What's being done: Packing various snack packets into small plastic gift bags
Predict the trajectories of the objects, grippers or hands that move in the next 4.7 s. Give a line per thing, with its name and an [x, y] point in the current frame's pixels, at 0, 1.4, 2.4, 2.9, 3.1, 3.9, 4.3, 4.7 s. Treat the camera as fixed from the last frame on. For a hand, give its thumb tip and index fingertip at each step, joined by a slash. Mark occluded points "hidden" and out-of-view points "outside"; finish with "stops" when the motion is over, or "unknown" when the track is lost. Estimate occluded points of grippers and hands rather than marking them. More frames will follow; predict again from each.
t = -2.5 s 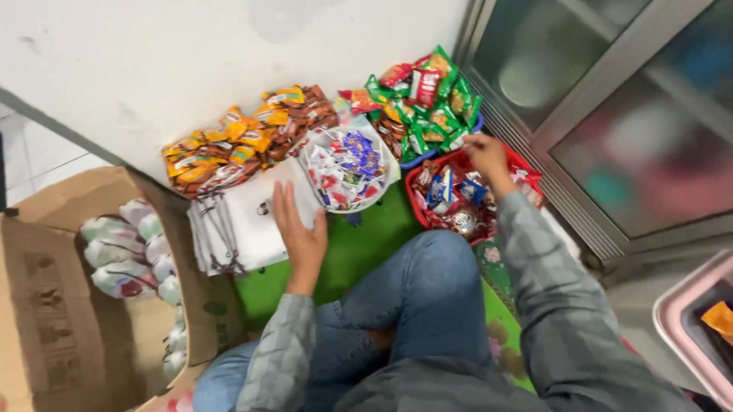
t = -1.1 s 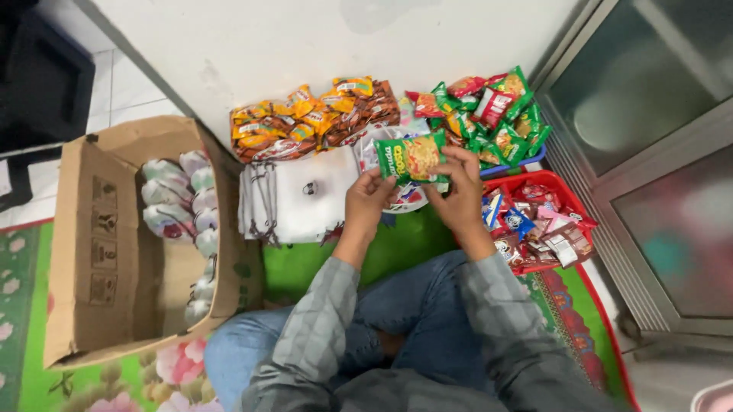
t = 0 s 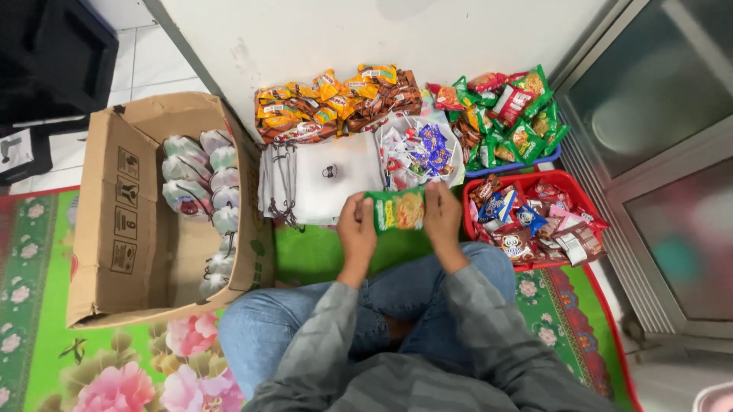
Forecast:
green Garuda Rosta snack packet: [399, 211] [397, 126] [403, 113] stops
blue snack packet: [529, 217] [529, 217] [529, 217] [529, 217] [529, 217] [549, 200] [498, 188] [445, 190]
left hand: [367, 201]/[367, 196] [353, 177]/[351, 162] [367, 180]/[364, 165] [409, 185]/[410, 171] [416, 184]/[418, 171] [420, 196]/[423, 185] [452, 199]/[455, 187] [417, 185]/[413, 180]
right hand: [431, 183]/[429, 203] [393, 107]/[389, 103] [418, 166]/[408, 158] [557, 192]/[553, 182] [559, 208]/[555, 201] [550, 209]/[559, 205] [507, 201]/[514, 197] [453, 203]/[464, 196]

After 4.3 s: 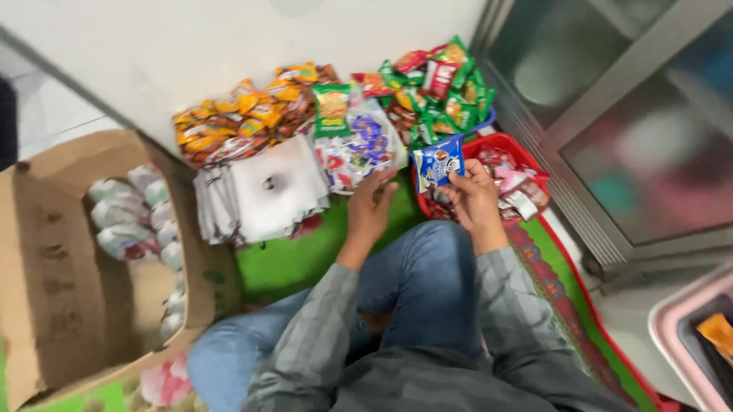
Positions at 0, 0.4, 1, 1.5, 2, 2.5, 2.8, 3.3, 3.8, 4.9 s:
blue snack packet: [439, 162] [387, 176] [368, 192] [360, 206] [327, 194] [344, 120] [337, 130] [334, 129] [318, 129] [326, 128]
left hand: [395, 183]/[395, 171] [360, 177]/[355, 173] [342, 184]/[344, 188] [339, 205]/[343, 222] [314, 202]/[319, 203] [304, 205]/[273, 189] [297, 207]/[264, 187] [316, 208]/[301, 190] [330, 209]/[314, 188] [285, 157]/[285, 148]
right hand: [451, 173]/[457, 167] [400, 187]/[408, 177] [395, 155]/[390, 169] [383, 173]/[378, 184] [358, 199]/[358, 183] [354, 130]/[353, 106] [349, 132]/[349, 113] [348, 130]/[351, 104] [325, 125]/[322, 108] [310, 92]/[310, 88]

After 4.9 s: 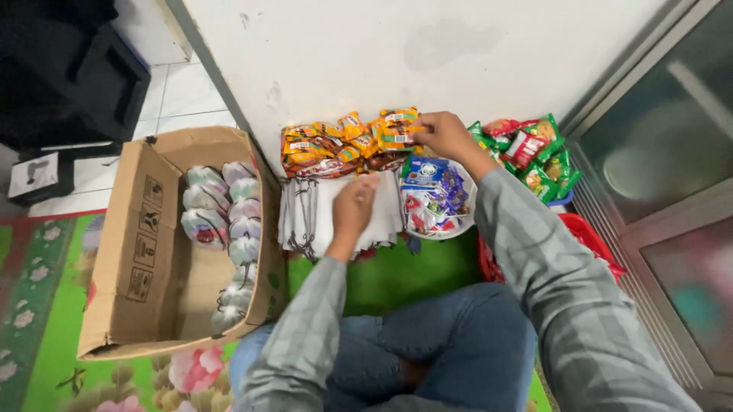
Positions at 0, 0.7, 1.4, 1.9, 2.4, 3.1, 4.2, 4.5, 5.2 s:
green Garuda Rosta snack packet: [431, 155] [431, 155] [431, 155] [431, 155] [431, 155] [431, 155] [418, 147] [410, 190] [385, 201]
small orange snack packet: [399, 137] [406, 173] [416, 185] [426, 197] [420, 214] [427, 188] [433, 200] stops
left hand: [376, 187]/[378, 179] [382, 165]/[379, 164] [390, 181]/[391, 179] [392, 202]/[398, 203] [395, 213]/[395, 214] [401, 208]/[388, 208] [365, 205]/[368, 199] [364, 206]/[363, 192] [393, 221]/[397, 207]
right hand: [412, 135]/[412, 131] [425, 156]/[423, 156] [440, 174]/[433, 178] [453, 180]/[430, 192] [441, 210]/[437, 211] [445, 183]/[446, 190] [422, 145]/[437, 138] [416, 186]/[439, 156] [405, 193]/[398, 182]

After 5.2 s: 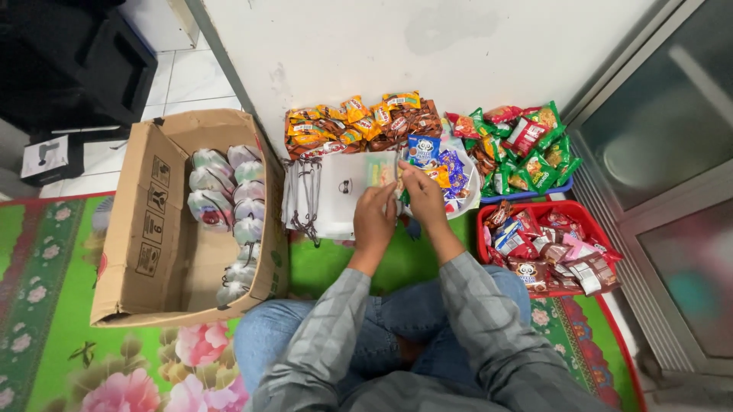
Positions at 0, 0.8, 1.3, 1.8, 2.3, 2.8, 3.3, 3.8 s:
green Garuda Rosta snack packet: [384, 174] [367, 189] [365, 186] [365, 182] [361, 183] [345, 176] [340, 171] [345, 169]
blue snack packet: [423, 151] [423, 151] [423, 151] [423, 151] [423, 151] [423, 151] [414, 142] [423, 121]
translucent drawstring gift bag: [347, 190] [355, 198] [362, 195] [369, 193] [367, 191] [358, 183] [356, 172] [361, 174]
left hand: [391, 198]/[396, 184] [339, 189]/[317, 176] [350, 196]/[347, 193] [360, 192]/[355, 190] [356, 194]/[349, 191] [337, 196]/[333, 195] [343, 187]/[345, 186] [344, 183]/[346, 185]
right hand: [404, 170]/[398, 159] [391, 171]/[385, 179] [393, 177]/[385, 177] [398, 180]/[391, 181] [399, 175]/[393, 174] [437, 125]/[432, 121] [420, 152]/[426, 138] [430, 121]/[441, 99]

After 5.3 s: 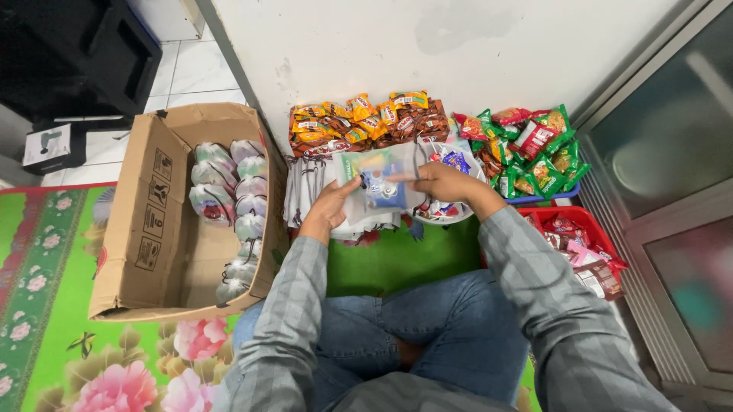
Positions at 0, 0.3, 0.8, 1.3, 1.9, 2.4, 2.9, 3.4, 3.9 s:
green Garuda Rosta snack packet: [366, 165] [366, 165] [365, 162] [365, 159] [373, 165] [338, 153] [355, 162] [366, 181] [351, 171]
blue snack packet: [385, 190] [388, 187] [385, 186] [382, 182] [375, 191] [364, 171] [387, 178] [373, 158] [362, 140]
translucent drawstring gift bag: [380, 181] [380, 179] [382, 179] [384, 175] [386, 180] [367, 145] [382, 147] [386, 185] [371, 165]
left hand: [350, 183]/[350, 180] [352, 186]/[351, 181] [365, 188]/[358, 174] [371, 186]/[364, 170] [382, 193]/[374, 171] [354, 166]/[358, 161] [354, 177]/[371, 177] [341, 163]/[370, 167] [340, 172]/[341, 166]
right hand: [410, 190]/[409, 199] [414, 186]/[395, 182] [414, 190]/[405, 195] [412, 186]/[414, 196] [413, 197]/[406, 198] [413, 157]/[434, 128] [381, 172]/[395, 155] [396, 182]/[389, 153] [404, 190]/[393, 183]

